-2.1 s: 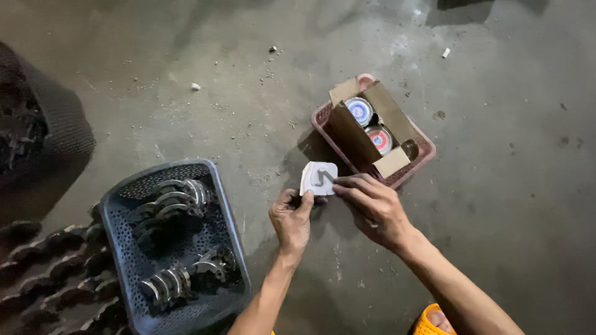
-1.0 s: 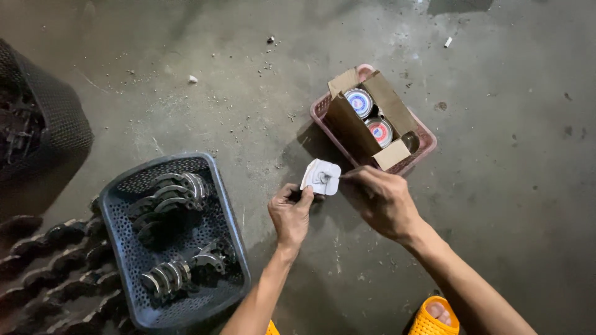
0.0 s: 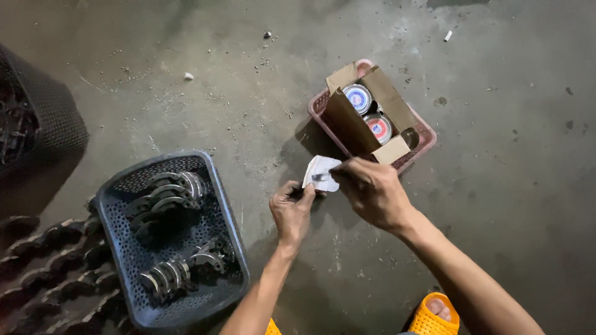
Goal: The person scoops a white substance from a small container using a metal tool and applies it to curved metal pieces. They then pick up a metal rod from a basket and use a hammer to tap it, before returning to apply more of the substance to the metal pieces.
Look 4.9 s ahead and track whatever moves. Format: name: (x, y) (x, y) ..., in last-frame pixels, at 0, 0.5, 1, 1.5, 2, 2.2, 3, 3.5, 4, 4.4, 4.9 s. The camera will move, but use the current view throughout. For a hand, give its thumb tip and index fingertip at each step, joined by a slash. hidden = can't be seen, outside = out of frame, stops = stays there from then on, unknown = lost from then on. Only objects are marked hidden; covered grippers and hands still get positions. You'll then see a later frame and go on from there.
flat metal spatula blade: (333, 176) (336, 171) (343, 173) (343, 181) (334, 178) (339, 167) (332, 185) (341, 187) (350, 182) (340, 188) (342, 165)
right hand: (342, 177)/(336, 179) (339, 175)/(335, 176) (346, 179)/(340, 172) (344, 183)/(335, 182) (341, 184)/(329, 183) (345, 175)/(337, 168) (342, 187)/(330, 188) (336, 184)/(326, 184) (341, 178)/(334, 176) (336, 186)/(328, 188) (340, 176)/(337, 169)

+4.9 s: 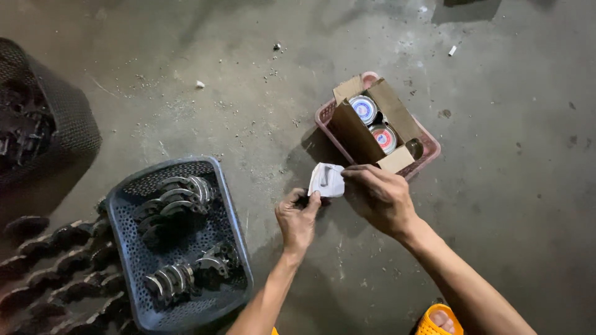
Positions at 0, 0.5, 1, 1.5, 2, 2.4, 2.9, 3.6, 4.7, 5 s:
small white square plastic lid: (327, 180) (323, 179) (329, 190) (323, 189) (329, 193) (334, 198) (333, 195) (332, 193) (326, 187) (321, 182)
flat metal spatula blade: (348, 174) (358, 181) (373, 176) (333, 205) (371, 187) (374, 182) (365, 196) (376, 193) (344, 197) (337, 203)
left hand: (319, 191)/(317, 200) (314, 189)/(312, 199) (317, 198)/(319, 204) (313, 198)/(315, 205) (318, 199)/(318, 206) (326, 203)/(324, 205) (321, 202)/(320, 204) (319, 199)/(321, 206) (321, 197)/(320, 205) (311, 193)/(308, 203)
right hand: (347, 185)/(343, 177) (356, 182)/(350, 177) (359, 178)/(361, 172) (339, 216)/(329, 215) (355, 184)/(357, 185) (367, 181)/(369, 184) (366, 200)/(363, 197) (362, 191)/(362, 190) (350, 202)/(339, 200) (347, 212)/(332, 205)

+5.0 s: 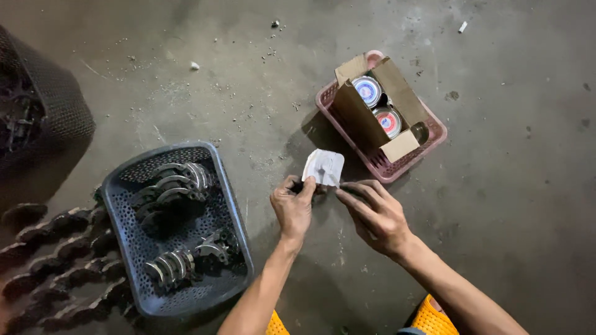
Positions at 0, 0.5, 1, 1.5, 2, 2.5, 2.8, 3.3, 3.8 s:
small white square plastic lid: (323, 167) (328, 170) (327, 175) (328, 184) (332, 193) (333, 198) (331, 198) (319, 186) (330, 191)
flat metal spatula blade: (340, 190) (339, 190) (348, 197) (385, 189) (377, 184) (382, 186) (385, 184) (412, 174) (374, 181)
left hand: (313, 179)/(310, 189) (321, 176)/(320, 178) (316, 177)/(314, 184) (317, 183)/(317, 184) (324, 189)/(327, 186) (324, 191)/(326, 189) (320, 192)/(323, 191) (311, 183)/(312, 185) (320, 183)/(322, 183)
right hand: (350, 199)/(335, 191) (354, 202)/(338, 196) (362, 206)/(345, 200) (378, 183)/(374, 180) (371, 178)/(372, 176) (376, 182)/(375, 182) (382, 178)/(381, 181) (408, 173)/(406, 170) (377, 176)/(374, 174)

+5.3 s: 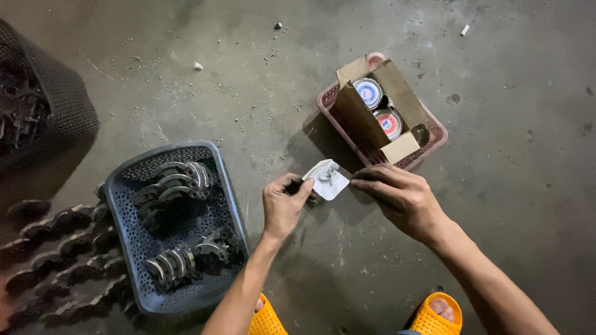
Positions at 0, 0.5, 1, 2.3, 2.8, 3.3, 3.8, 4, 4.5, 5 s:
small white square plastic lid: (326, 180) (324, 179) (327, 178) (327, 171) (329, 172) (329, 175) (333, 178) (328, 177) (295, 148) (288, 148)
flat metal spatula blade: (356, 181) (358, 191) (350, 193) (348, 191) (352, 185) (377, 174) (368, 179) (370, 181) (358, 165) (350, 168)
left hand: (313, 183)/(310, 188) (309, 182)/(308, 189) (314, 182)/(311, 189) (312, 179)/(310, 185) (317, 180)/(314, 188) (315, 182)/(314, 189) (319, 186)/(317, 194) (320, 183)/(318, 191) (286, 149)/(282, 151) (313, 203)/(299, 200)
right hand: (367, 181)/(354, 187) (372, 195)/(358, 194) (356, 196)/(346, 194) (358, 197)/(343, 198) (359, 188)/(345, 189) (361, 175)/(361, 170) (361, 179)/(363, 177) (367, 180)/(369, 177) (367, 161)/(371, 169) (353, 174)/(355, 165)

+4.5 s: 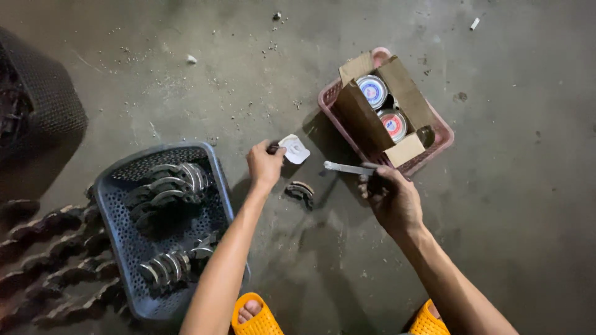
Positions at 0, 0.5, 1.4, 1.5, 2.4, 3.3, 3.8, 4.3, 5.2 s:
flat metal spatula blade: (361, 170) (354, 174) (369, 172) (377, 173) (367, 197) (359, 213) (363, 208) (358, 215) (374, 200)
curved metal brake shoe: (298, 195) (297, 192) (295, 181) (300, 177) (325, 193) (326, 194) (326, 197) (329, 196) (344, 216)
left hand: (285, 148)/(280, 150) (313, 203)/(298, 200) (302, 203)/(302, 195) (312, 203)/(306, 193) (330, 229)/(327, 210) (331, 230)/(326, 211) (331, 232)/(329, 217) (332, 232)/(329, 212) (330, 247)/(334, 226)
right hand: (371, 166)/(375, 174) (357, 180)/(358, 170) (367, 203)/(364, 179) (386, 195)/(377, 172) (376, 204)/(375, 191) (370, 217)/(368, 208) (363, 216)/(360, 209) (369, 221)/(369, 214) (382, 207)/(379, 203)

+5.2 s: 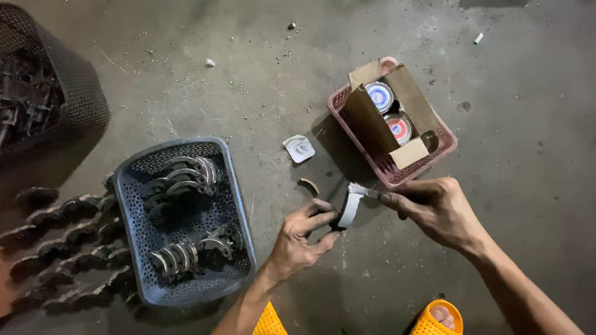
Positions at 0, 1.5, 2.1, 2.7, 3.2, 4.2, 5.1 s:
flat metal spatula blade: (378, 195) (368, 203) (380, 195) (382, 171) (375, 181) (381, 182) (366, 182)
curved tan brake lining: (309, 184) (309, 184) (309, 184) (309, 184) (310, 183) (312, 174) (338, 171)
left hand: (335, 237)/(339, 218) (340, 225)/(336, 212) (339, 243)/(343, 221) (335, 223)/(332, 212) (312, 193)/(316, 188) (304, 182)/(300, 172) (331, 185)/(319, 183)
right hand: (386, 201)/(382, 198) (378, 205)/(377, 205) (391, 202)/(384, 202) (392, 180)/(387, 175) (384, 190)/(380, 186) (388, 191)/(382, 202) (377, 187)/(372, 191)

